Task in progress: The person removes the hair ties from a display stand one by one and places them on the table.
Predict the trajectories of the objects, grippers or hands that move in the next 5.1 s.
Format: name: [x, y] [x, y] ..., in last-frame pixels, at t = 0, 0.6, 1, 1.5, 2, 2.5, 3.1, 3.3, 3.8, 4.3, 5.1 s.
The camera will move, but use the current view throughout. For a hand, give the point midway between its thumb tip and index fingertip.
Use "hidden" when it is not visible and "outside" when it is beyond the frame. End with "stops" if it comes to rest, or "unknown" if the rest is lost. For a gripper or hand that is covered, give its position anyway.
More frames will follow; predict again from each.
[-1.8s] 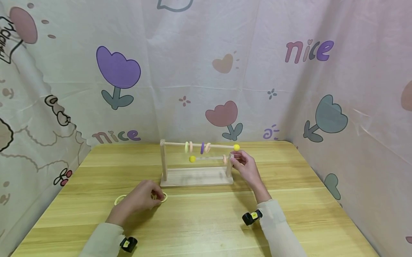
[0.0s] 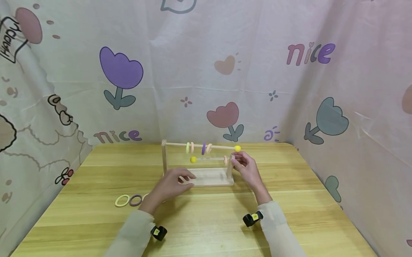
peach hair tie: [226, 161] [226, 161] [226, 161] [226, 161] [226, 161] [226, 161] [226, 160] [226, 160] [221, 160] [216, 161] [207, 161]
left hand: [190, 184] [200, 180] [205, 176] [213, 173] [218, 171] [222, 168] [225, 166] [224, 165] [219, 166] [213, 166] [205, 165]

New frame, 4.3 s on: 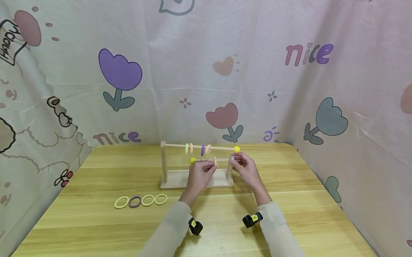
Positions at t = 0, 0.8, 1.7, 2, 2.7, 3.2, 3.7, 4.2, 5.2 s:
peach hair tie: [215, 162] [206, 162] [201, 163] [201, 163] [200, 163] [194, 162] [191, 161] [188, 162] [184, 173]
left hand: [213, 167] [204, 166] [198, 168] [197, 168] [196, 168] [190, 167] [185, 166] [184, 166] [178, 177]

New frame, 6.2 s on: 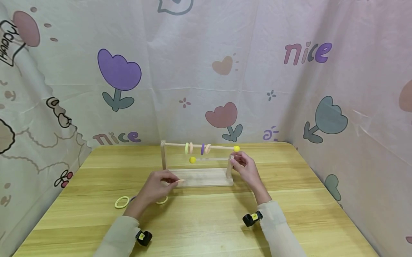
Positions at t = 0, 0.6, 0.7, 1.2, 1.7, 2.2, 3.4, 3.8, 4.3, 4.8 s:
peach hair tie: [180, 181] [178, 191] [178, 192] [177, 195] [176, 197] stops
left hand: [174, 185] [171, 195] [171, 196] [171, 202] [170, 204] [169, 204] [162, 200] [146, 168] [150, 144] [157, 143]

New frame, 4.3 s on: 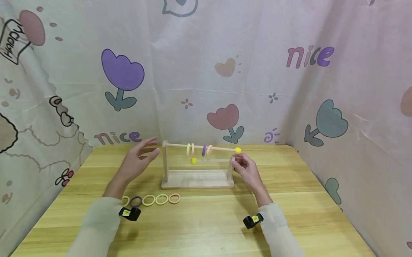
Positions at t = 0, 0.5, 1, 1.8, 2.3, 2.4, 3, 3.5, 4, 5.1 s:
left hand: [152, 144] [159, 144] [163, 143] stops
right hand: [228, 160] [229, 160] [229, 160] [228, 160] [230, 158] [233, 157] [237, 150] [214, 153] [203, 155] [208, 156]

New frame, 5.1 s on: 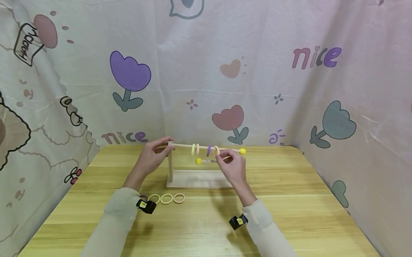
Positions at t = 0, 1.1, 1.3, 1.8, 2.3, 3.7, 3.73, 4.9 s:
cream hair tie: [217, 151] [221, 151] [222, 151] [229, 151] [235, 152] [244, 152] [244, 152] [250, 151]
right hand: [213, 156] [215, 155] [217, 155] [224, 156] [231, 156] [245, 154] [245, 154] [251, 153]

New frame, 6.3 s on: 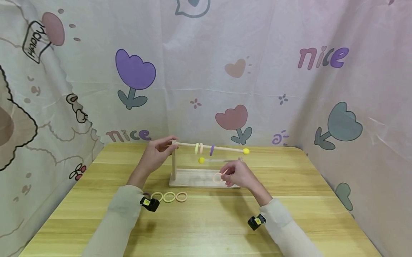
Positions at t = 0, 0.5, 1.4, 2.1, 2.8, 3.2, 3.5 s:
cream hair tie: [220, 178] [209, 184] [198, 192] [194, 194] stops
right hand: [217, 178] [208, 184] [197, 192] [193, 194] stops

